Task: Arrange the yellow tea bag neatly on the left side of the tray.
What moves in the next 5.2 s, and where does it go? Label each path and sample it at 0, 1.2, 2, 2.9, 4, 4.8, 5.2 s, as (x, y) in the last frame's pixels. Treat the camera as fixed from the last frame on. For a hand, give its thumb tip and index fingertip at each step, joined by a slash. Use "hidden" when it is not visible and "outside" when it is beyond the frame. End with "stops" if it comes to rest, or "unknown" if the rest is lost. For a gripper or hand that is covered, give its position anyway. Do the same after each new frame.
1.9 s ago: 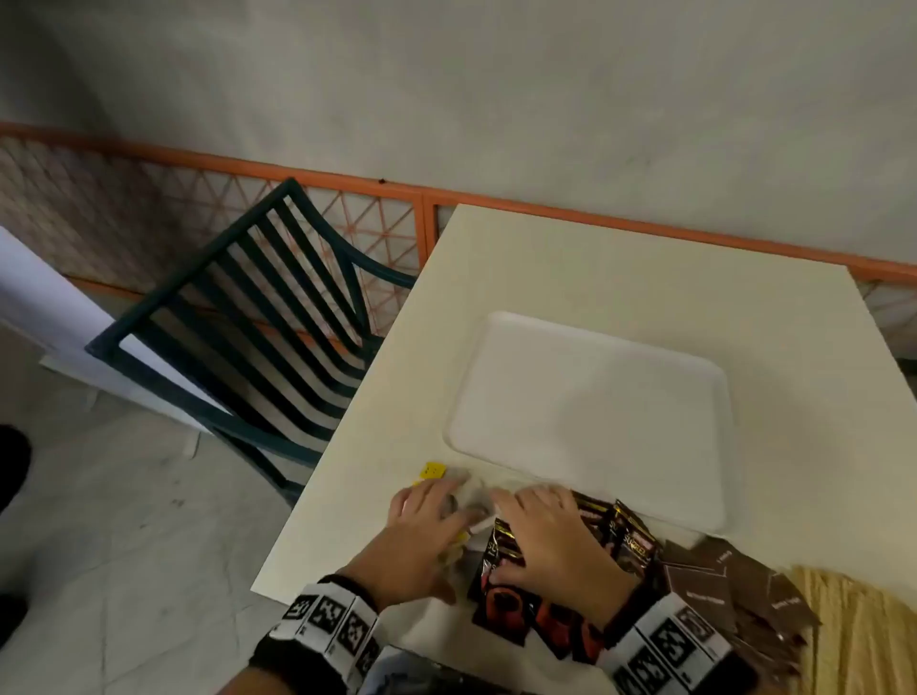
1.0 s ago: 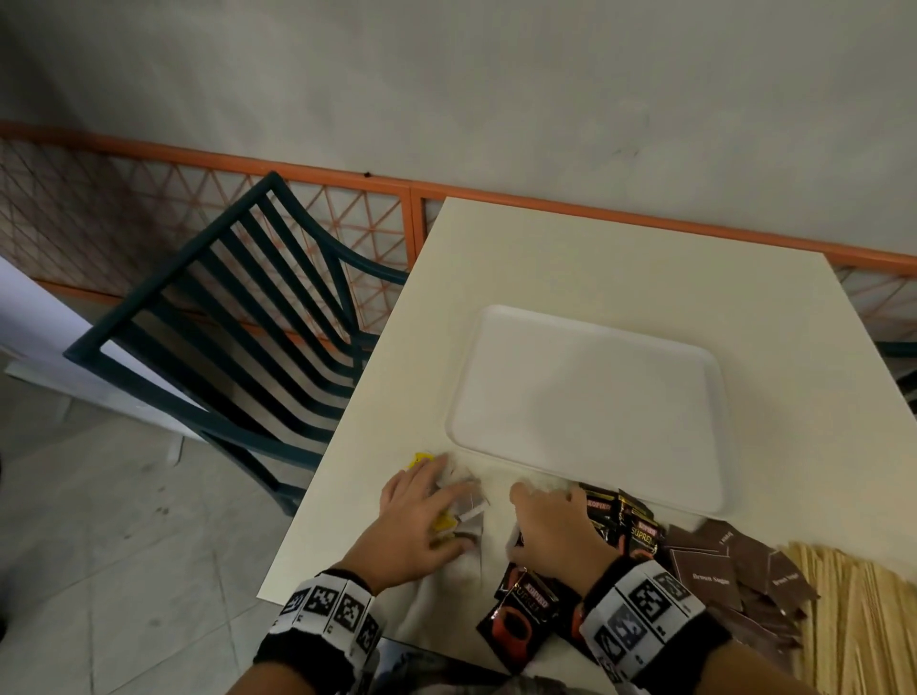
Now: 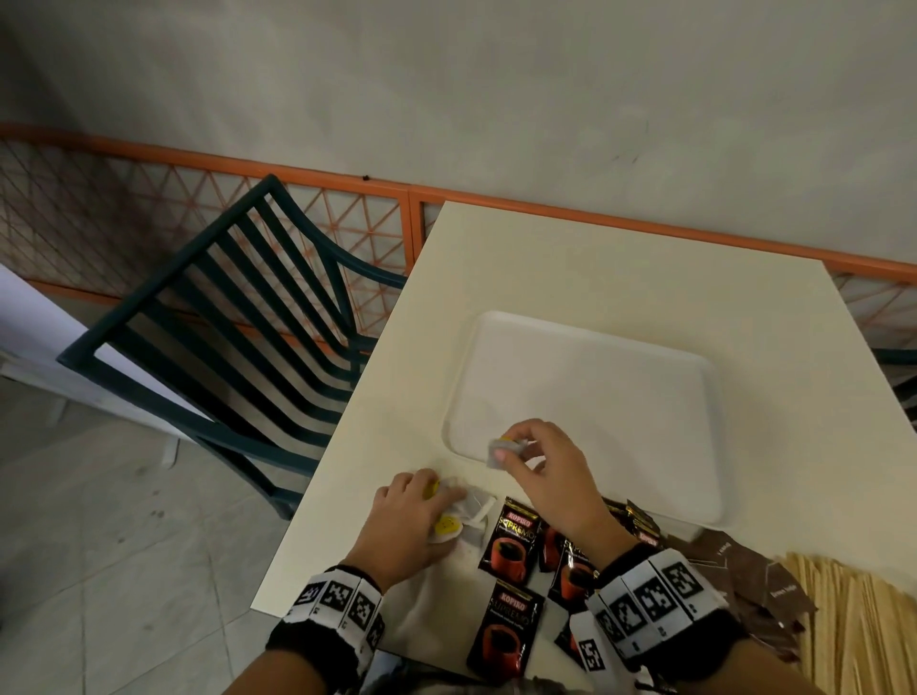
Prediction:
bunch of yellow-tagged tea bags: (458, 513) (387, 499) (507, 455) (517, 391) (438, 382) (450, 375) (466, 369)
yellow-tagged tea bag: (504, 451) (459, 502) (544, 447) (543, 386) (509, 338) (492, 319) (494, 309)
left hand: (459, 557)/(461, 507) (388, 494)/(405, 489) (517, 443)/(533, 443) (515, 364)/(536, 379) (439, 373)/(445, 365) (453, 360)/(453, 363) (467, 362)/(475, 355)
right hand: (497, 449)/(501, 441) (457, 498)/(440, 481) (497, 477)/(527, 398) (542, 391)/(539, 392) (510, 376)/(500, 368) (506, 346)/(488, 324) (493, 328)/(484, 328)

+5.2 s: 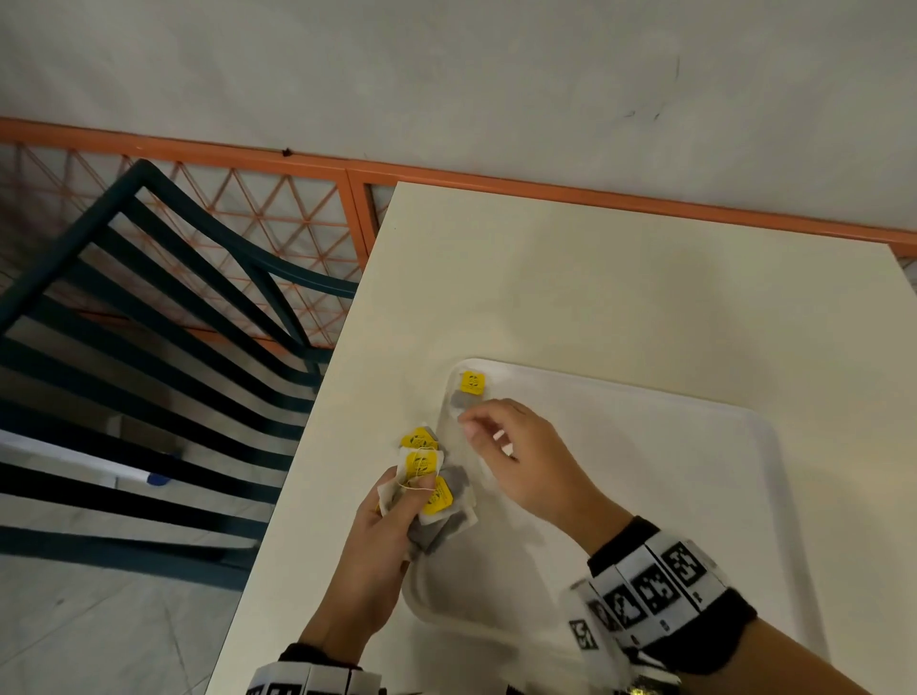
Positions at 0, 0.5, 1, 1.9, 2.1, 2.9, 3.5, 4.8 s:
bunch of yellow-tagged tea bags: (431, 493) (441, 502) (429, 509) (459, 538) (445, 538) (411, 527) (415, 525) (358, 524)
yellow-tagged tea bag: hidden (447, 463) (471, 430) (460, 435) (491, 416) (514, 404) (503, 394) (503, 396)
left hand: (432, 486)/(445, 460) (456, 489)/(460, 472) (425, 485)/(444, 491) (467, 526)/(483, 525) (445, 526)/(462, 531) (411, 511)/(422, 515) (409, 511)/(431, 506) (353, 496)/(355, 526)
right hand: (469, 424)/(456, 417) (456, 458)/(460, 459) (486, 427)/(479, 420) (465, 432)/(473, 440) (501, 417)/(511, 419) (516, 443)/(498, 425) (519, 430)/(495, 404) (470, 483)/(475, 464)

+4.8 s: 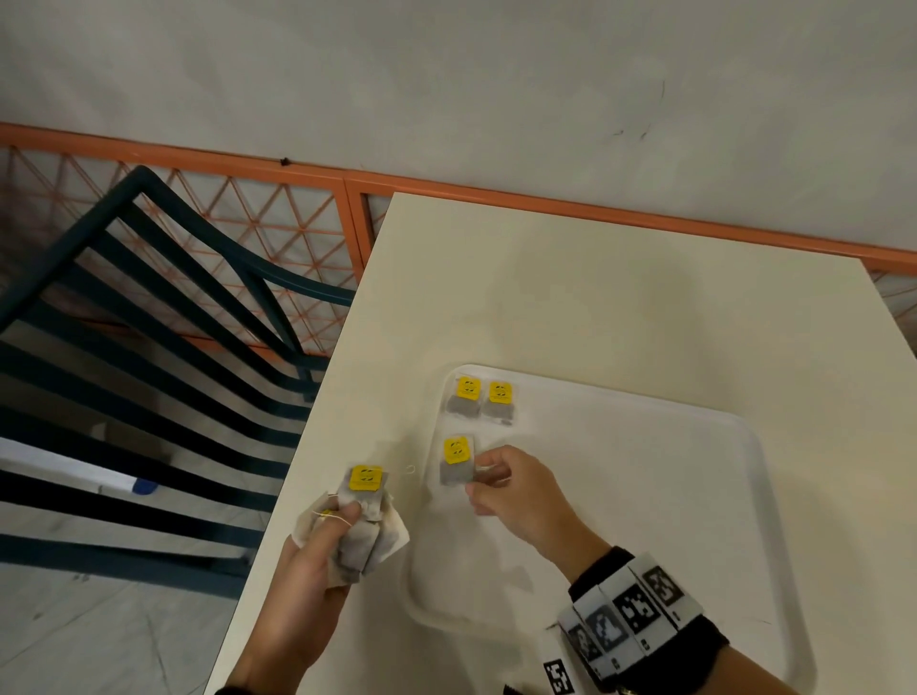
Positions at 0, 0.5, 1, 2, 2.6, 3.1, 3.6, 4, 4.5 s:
bunch of yellow-tagged tea bags: (358, 524) (377, 525) (399, 526) (404, 545) (413, 542) (417, 574) (407, 577) (367, 583) (375, 575)
yellow-tagged tea bag: (457, 459) (456, 450) (453, 438) stops
yellow-tagged tea bag: (364, 486) (385, 486) (407, 487) (492, 445) stops
yellow-tagged tea bag: hidden hidden hidden hidden hidden (448, 498) (474, 520) (446, 497) (442, 490)
right hand: (466, 486)/(471, 467) (485, 515)/(446, 473) (464, 487)/(443, 472) (494, 444)/(516, 455) (469, 473)/(482, 496) (473, 510)/(471, 511) (478, 526)/(489, 507) (454, 497)/(482, 486) (449, 477)/(474, 472)

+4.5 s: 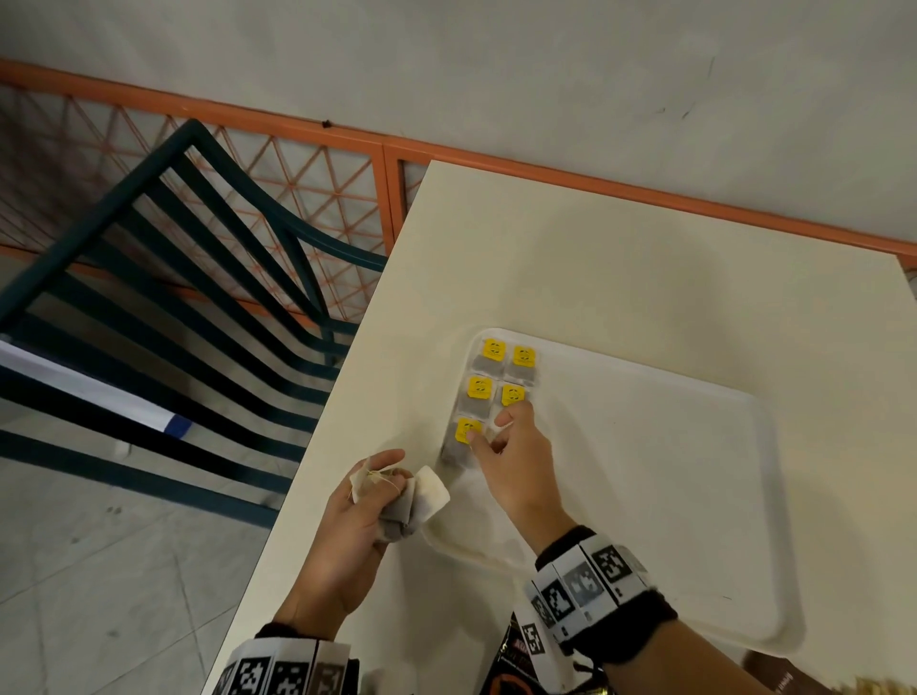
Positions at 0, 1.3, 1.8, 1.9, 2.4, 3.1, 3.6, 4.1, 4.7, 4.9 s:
bunch of yellow-tagged tea bags: (403, 502) (413, 528) (413, 536) (416, 533) (421, 531) (400, 552) (408, 550) (396, 549) (378, 553) (392, 556)
yellow-tagged tea bag: hidden (499, 475) (497, 448) stops
yellow-tagged tea bag: hidden hidden hidden hidden (447, 523) (500, 500) (474, 510) (445, 529) (453, 490) (453, 490)
left hand: (409, 476)/(408, 452) (424, 506)/(435, 493) (420, 515)/(433, 489) (422, 513)/(436, 489) (433, 505)/(451, 493) (423, 524)/(438, 508) (441, 508)/(445, 514) (437, 523)/(441, 517) (390, 509)/(410, 508) (407, 512)/(433, 503)
right hand: (473, 426)/(496, 423) (508, 481)/(506, 468) (506, 455)/(505, 442) (507, 452)/(507, 439) (441, 523)/(448, 508) (525, 487)/(518, 470) (481, 524)/(480, 507) (456, 545)/(451, 530) (461, 502)/(466, 507) (463, 491)/(476, 496)

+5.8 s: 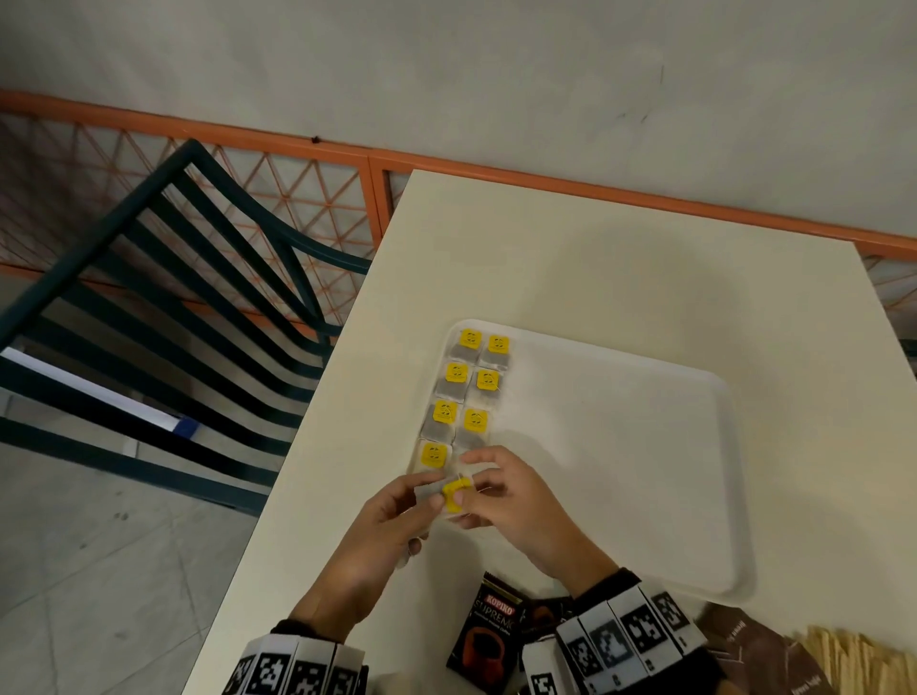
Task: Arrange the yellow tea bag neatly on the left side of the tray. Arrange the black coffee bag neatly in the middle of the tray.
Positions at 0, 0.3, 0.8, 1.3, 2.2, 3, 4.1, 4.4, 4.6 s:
yellow-tagged tea bag: (456, 496) (474, 469) (468, 457) stops
yellow-tagged tea bag: hidden (407, 518) (441, 491) stops
bunch of black coffee sachets: hidden hidden hidden hidden (490, 625) (484, 649) (488, 618) (524, 668) (486, 619)
left hand: (440, 496)/(452, 480) (410, 502)/(426, 472) (439, 490)/(439, 475) (440, 502)/(433, 462) (501, 634)/(494, 621) (523, 677)/(535, 622) (538, 669)/(536, 594) (542, 691)/(557, 659) (490, 636)/(511, 618)
right hand: (452, 492)/(456, 462) (476, 465)/(473, 452) (470, 449)/(478, 441) (471, 448)/(480, 438) (541, 677)/(543, 628) (573, 634)/(579, 590) (596, 628)/(609, 598) (577, 669)/(569, 585) outside/(636, 650)

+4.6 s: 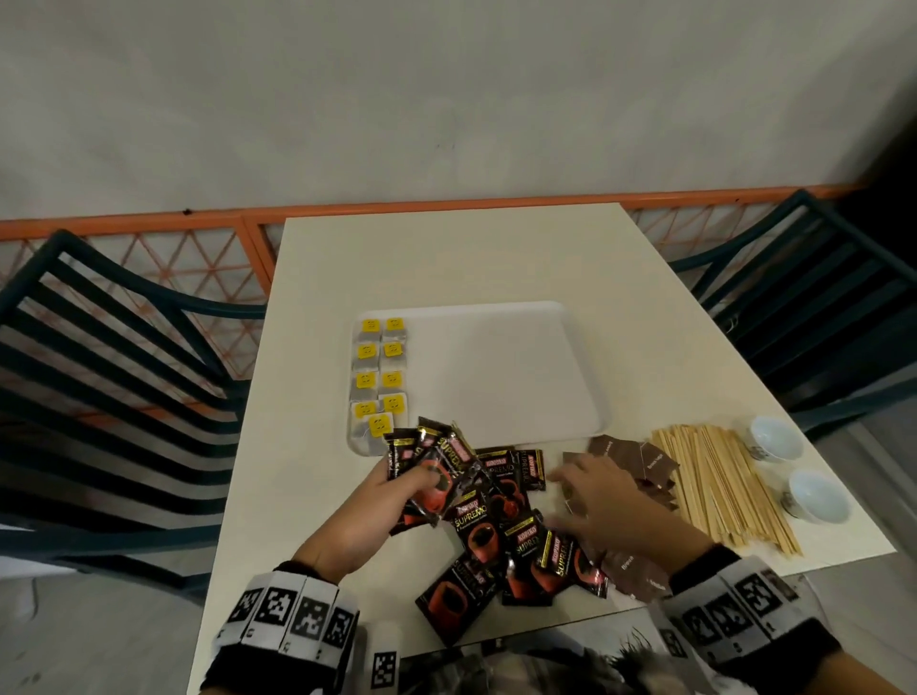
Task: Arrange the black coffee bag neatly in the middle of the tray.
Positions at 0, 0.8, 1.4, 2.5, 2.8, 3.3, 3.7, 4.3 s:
bunch of black coffee sachets: (427, 467) (392, 468) (449, 460) (438, 464) (398, 490) (361, 565) (380, 522) (390, 449)
black coffee sachet: (457, 596) (457, 596) (457, 596) (457, 596) (457, 596) (445, 606) (433, 518) (435, 436)
left hand: (433, 476)/(444, 460) (407, 507)/(415, 426) (484, 486)/(479, 439) (471, 477)/(468, 467) (432, 492)/(429, 474) (396, 554)/(380, 526) (416, 514)/(388, 492) (423, 454)/(412, 425)
right hand: (538, 517)/(541, 470) (512, 540)/(528, 501) (451, 446)/(468, 424) (646, 618)/(624, 552) (558, 576)/(531, 556) (460, 576)/(427, 586) (439, 498)/(416, 499) (439, 453)/(436, 453)

